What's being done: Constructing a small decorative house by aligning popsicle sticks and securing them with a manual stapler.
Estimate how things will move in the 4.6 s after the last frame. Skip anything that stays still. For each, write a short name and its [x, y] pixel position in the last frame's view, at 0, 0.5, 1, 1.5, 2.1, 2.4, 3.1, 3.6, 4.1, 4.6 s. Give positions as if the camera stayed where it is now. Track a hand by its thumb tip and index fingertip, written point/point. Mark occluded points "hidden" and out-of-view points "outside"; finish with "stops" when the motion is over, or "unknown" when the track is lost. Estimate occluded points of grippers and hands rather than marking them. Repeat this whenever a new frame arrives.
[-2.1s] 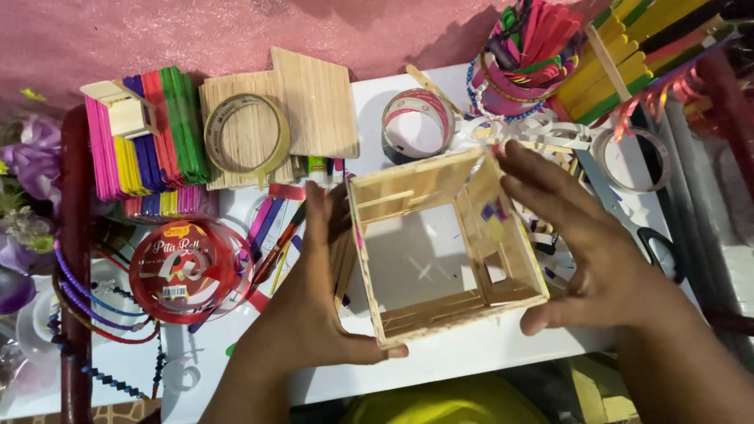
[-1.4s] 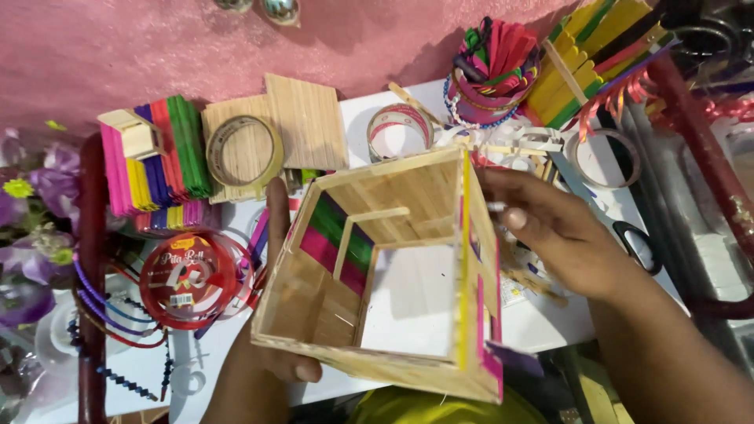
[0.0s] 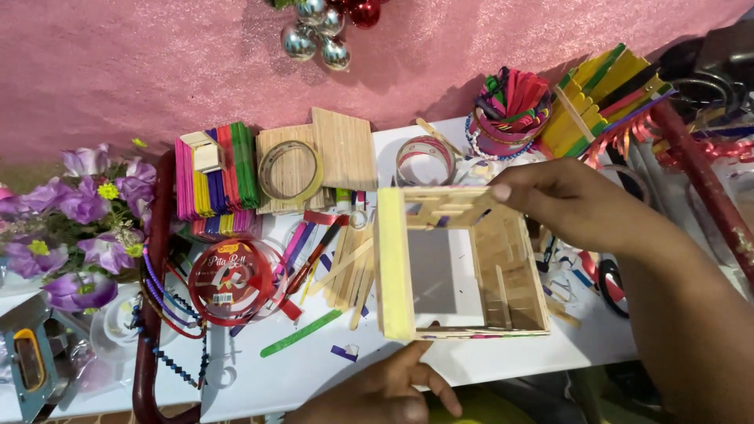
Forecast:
popsicle stick house frame: [459, 261] [445, 270] [443, 267] [438, 272] [439, 273] [439, 274] stops
left hand: [424, 401]/[449, 348] outside/[413, 423] [404, 350]/[391, 233] [409, 363]/[386, 235] [408, 362]/[385, 227] [405, 368]/[379, 224] [398, 242]/[395, 205] [388, 235]/[388, 222] [382, 233]/[381, 221] [363, 227]/[371, 219]
right hand: [495, 191]/[526, 223] [471, 206]/[502, 229] [522, 210]/[528, 222] [510, 259]/[541, 258] [512, 253]/[543, 259] [525, 249]/[547, 257] [485, 211]/[476, 217] [499, 209]/[485, 199] [489, 214]/[481, 203] [487, 214]/[482, 205]

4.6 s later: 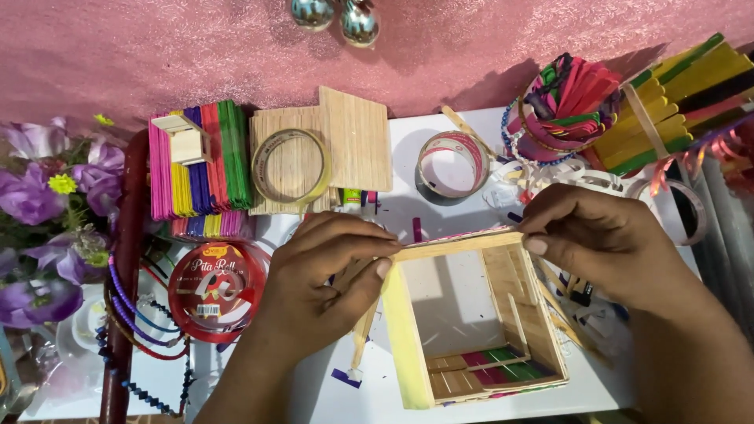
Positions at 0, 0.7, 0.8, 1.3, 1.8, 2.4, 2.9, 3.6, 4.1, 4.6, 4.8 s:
right hand: [532, 244]/[527, 232] [517, 237]/[514, 226] [516, 235]/[514, 224] [517, 230]/[512, 219] [517, 229]/[511, 220] [521, 222]/[509, 215] [521, 226]/[512, 219] stops

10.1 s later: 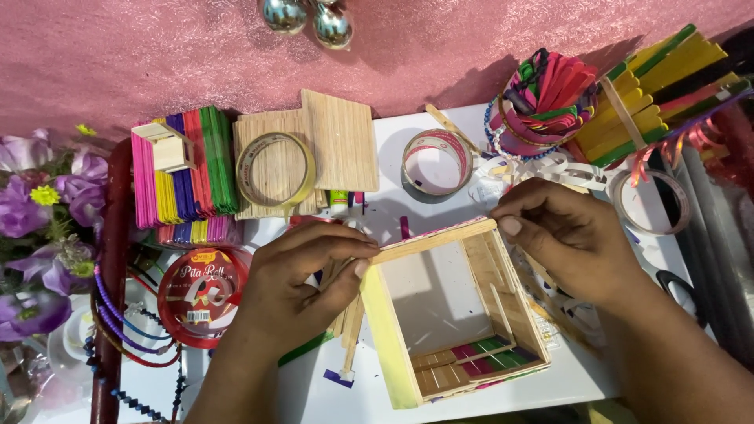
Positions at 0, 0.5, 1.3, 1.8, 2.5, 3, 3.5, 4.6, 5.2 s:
right hand: [507, 224]/[498, 215] [509, 223]/[499, 215] [523, 216]/[520, 212] [514, 230]/[506, 219] [509, 232]/[500, 222] [508, 232]/[502, 219] stops

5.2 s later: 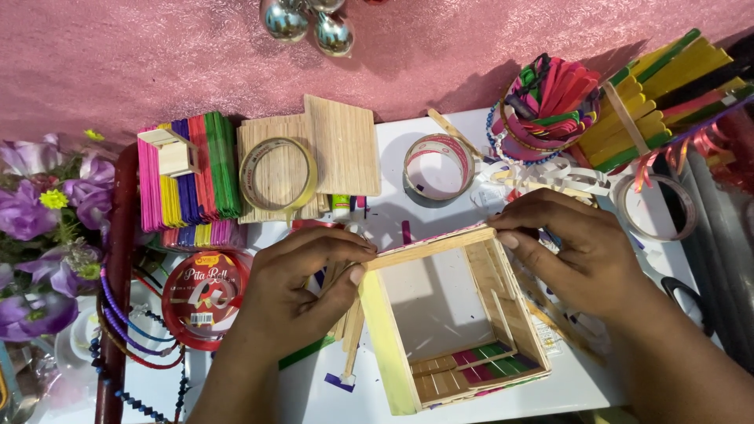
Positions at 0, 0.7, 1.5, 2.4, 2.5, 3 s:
plain wooden popsicle stick: [430, 249] [432, 249] [432, 250] [432, 253] [435, 258] [444, 285]
left hand: [358, 268]/[369, 262] [358, 267]/[365, 269] [360, 269]/[368, 263] [359, 266]/[370, 257] [362, 265]/[374, 257] [342, 259]/[351, 249]
right hand: [511, 236]/[496, 222] [511, 235]/[494, 222] [511, 235]/[495, 221] [508, 242]/[502, 239] [509, 245]/[501, 238] [502, 304]/[488, 291]

